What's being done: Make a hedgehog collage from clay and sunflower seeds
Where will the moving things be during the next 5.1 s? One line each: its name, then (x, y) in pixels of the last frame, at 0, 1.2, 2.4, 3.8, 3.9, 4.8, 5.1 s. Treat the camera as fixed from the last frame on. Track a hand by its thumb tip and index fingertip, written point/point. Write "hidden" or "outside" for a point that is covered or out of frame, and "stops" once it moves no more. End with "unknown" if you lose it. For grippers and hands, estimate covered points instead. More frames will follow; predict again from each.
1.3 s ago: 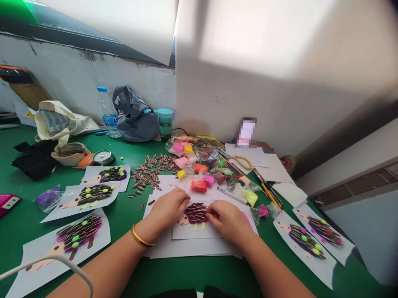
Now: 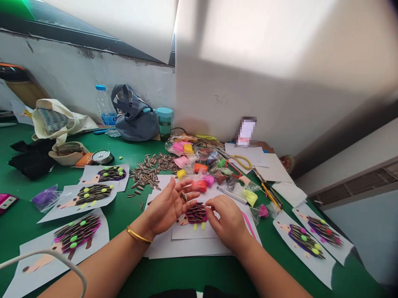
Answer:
striped sunflower seed: (184, 196) (202, 207) (201, 204) (200, 206) (201, 206) hidden hidden
left hand: (173, 175)/(195, 181) (204, 212)/(204, 219) (200, 214)/(199, 222) (198, 211)/(197, 220) (199, 211)/(197, 221) (196, 216)/(197, 216) (197, 223)/(203, 223)
right hand: (210, 208)/(206, 208) (208, 211)/(204, 209) (204, 217)/(199, 213) (203, 215)/(199, 211) (203, 215)/(199, 211) (217, 203)/(211, 198) (217, 205)/(211, 199)

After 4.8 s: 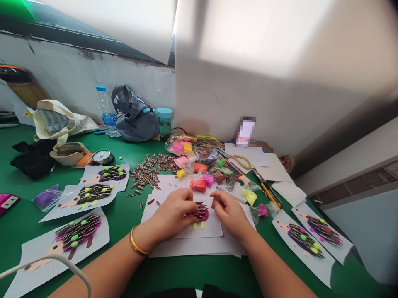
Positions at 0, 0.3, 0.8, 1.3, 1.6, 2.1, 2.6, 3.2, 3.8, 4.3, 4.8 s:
white card with clay and seed hedgehog: (199, 217) (199, 217) (199, 217) (199, 217) (199, 217) (196, 209) (197, 200) (201, 207) (198, 211) stops
left hand: (196, 215)/(196, 215) (197, 222)/(202, 223) (178, 205)/(180, 200) (178, 198)/(177, 198) (179, 200)/(179, 200) (181, 198)/(183, 192) (178, 187)/(180, 177) (183, 193)/(185, 188) (180, 202)/(186, 193) (178, 203)/(184, 198) (178, 203)/(184, 198)
right hand: (216, 202)/(210, 197) (216, 204)/(210, 198) (220, 200)/(215, 196) (221, 200)/(213, 198) (216, 203)/(214, 201) (218, 198)/(217, 201) (221, 194)/(221, 198) (221, 194)/(221, 198) (218, 199)/(216, 199) (217, 203)/(215, 204) (220, 208)/(216, 209)

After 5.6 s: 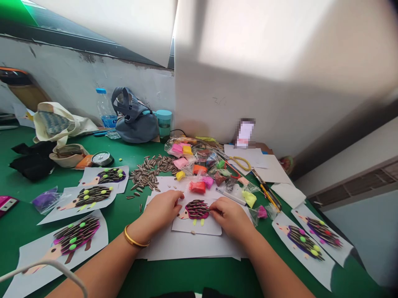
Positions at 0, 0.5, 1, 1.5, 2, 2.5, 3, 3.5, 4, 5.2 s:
striped sunflower seed: hidden hidden hidden hidden hidden (171, 197) (172, 195) (199, 211) (213, 211) (206, 214)
left hand: (178, 205)/(183, 199) (178, 205)/(183, 199) (178, 205)/(183, 199) (178, 205)/(184, 199) (177, 205)/(180, 201) (167, 187)/(167, 188) (172, 191)/(173, 195) (199, 211)/(201, 200) (181, 196)/(186, 196) (181, 198)/(184, 199)
right hand: (213, 211)/(209, 211) (213, 210)/(209, 211) (211, 211)/(207, 212) (210, 211)/(206, 212) (215, 210)/(211, 210) (216, 204)/(213, 207) (215, 204)/(211, 207) (204, 214)/(198, 212) (218, 210)/(216, 212) (211, 215)/(209, 218)

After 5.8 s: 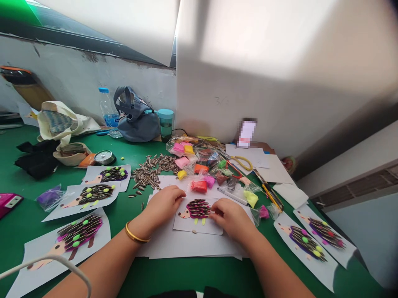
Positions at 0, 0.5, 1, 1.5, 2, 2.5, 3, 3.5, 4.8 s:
striped sunflower seed: (159, 204) (159, 204) (159, 204) (160, 203) (193, 201) (204, 207) (215, 204) (213, 205) (210, 204)
left hand: (182, 197)/(186, 198) (180, 195)/(185, 195) (165, 181)/(167, 182) (156, 203)/(158, 201) (191, 201)/(193, 203) (202, 210)/(203, 211) (182, 194)/(185, 192) stops
right hand: (213, 213)/(212, 214) (219, 204)/(213, 204) (216, 206)/(209, 206) (214, 203)/(211, 207) (210, 209)/(205, 205) (208, 210)/(206, 212) (220, 203)/(218, 206) (216, 203)/(214, 208) (219, 206)/(211, 204)

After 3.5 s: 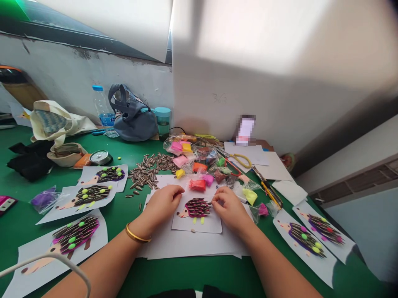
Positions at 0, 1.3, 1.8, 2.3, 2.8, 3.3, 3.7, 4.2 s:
right hand: (214, 201)/(213, 207) (218, 204)/(209, 203) (216, 206)/(206, 204) (215, 205)/(206, 204) (214, 206)/(206, 205) (201, 215)/(191, 208) stops

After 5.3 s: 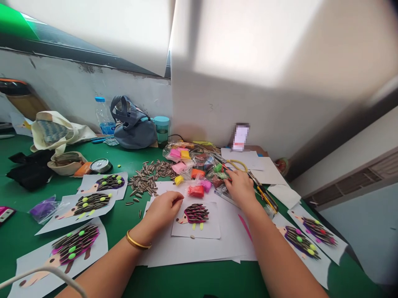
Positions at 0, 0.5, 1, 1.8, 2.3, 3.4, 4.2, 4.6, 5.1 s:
small plastic bag of light green clay: (221, 175) (206, 198) (201, 212) (202, 207) (201, 212) (202, 212) (207, 199) (202, 207) (219, 189)
pinch of light green clay: hidden hidden hidden hidden hidden (196, 212) (188, 202) (189, 205) (179, 193)
left hand: (180, 200)/(184, 200) (196, 208)/(197, 204) (196, 211)/(200, 210) (187, 208)/(197, 208) (191, 210)/(198, 211) (194, 214)/(200, 208) (190, 204)/(195, 201) (198, 212)/(193, 207) (179, 188)/(182, 184)
right hand: (228, 179)/(226, 173) (214, 199)/(211, 199) (198, 218)/(197, 201) (201, 213)/(198, 199) (209, 212)/(202, 213) (202, 214)/(204, 224) (211, 199)/(212, 210) (201, 210)/(200, 217) (220, 193)/(215, 187)

